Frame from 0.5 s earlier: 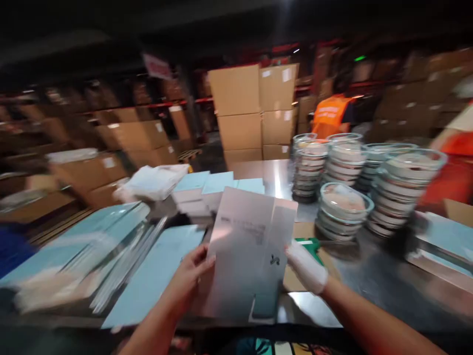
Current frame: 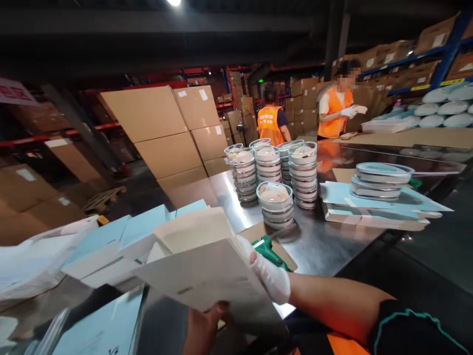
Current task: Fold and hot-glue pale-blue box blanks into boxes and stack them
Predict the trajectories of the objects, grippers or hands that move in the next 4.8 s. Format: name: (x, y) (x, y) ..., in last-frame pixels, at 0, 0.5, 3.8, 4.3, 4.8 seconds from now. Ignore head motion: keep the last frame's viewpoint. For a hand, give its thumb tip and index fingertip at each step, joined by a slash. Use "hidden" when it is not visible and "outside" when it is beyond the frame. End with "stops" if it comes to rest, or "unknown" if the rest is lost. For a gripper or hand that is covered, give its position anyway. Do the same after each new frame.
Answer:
pale-blue box blank: (202, 285) (212, 281) (204, 286) (206, 295) (217, 293)
green hot glue gun: (268, 252) (268, 252) (262, 222) (260, 258) (254, 284)

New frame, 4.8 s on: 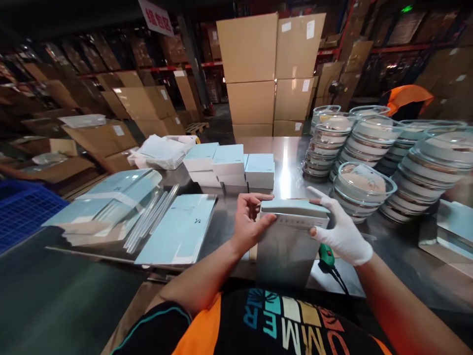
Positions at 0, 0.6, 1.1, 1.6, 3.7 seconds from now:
pale-blue box blank: (288, 242) (294, 242) (273, 119) (367, 177) (289, 229)
left hand: (274, 216)/(261, 204) (289, 235)/(295, 220) (251, 159)/(241, 148) (347, 201)/(348, 201) (270, 258)/(262, 225)
right hand: (305, 228)/(308, 203) (315, 234)/(306, 218) (362, 197)/(371, 182) unknown

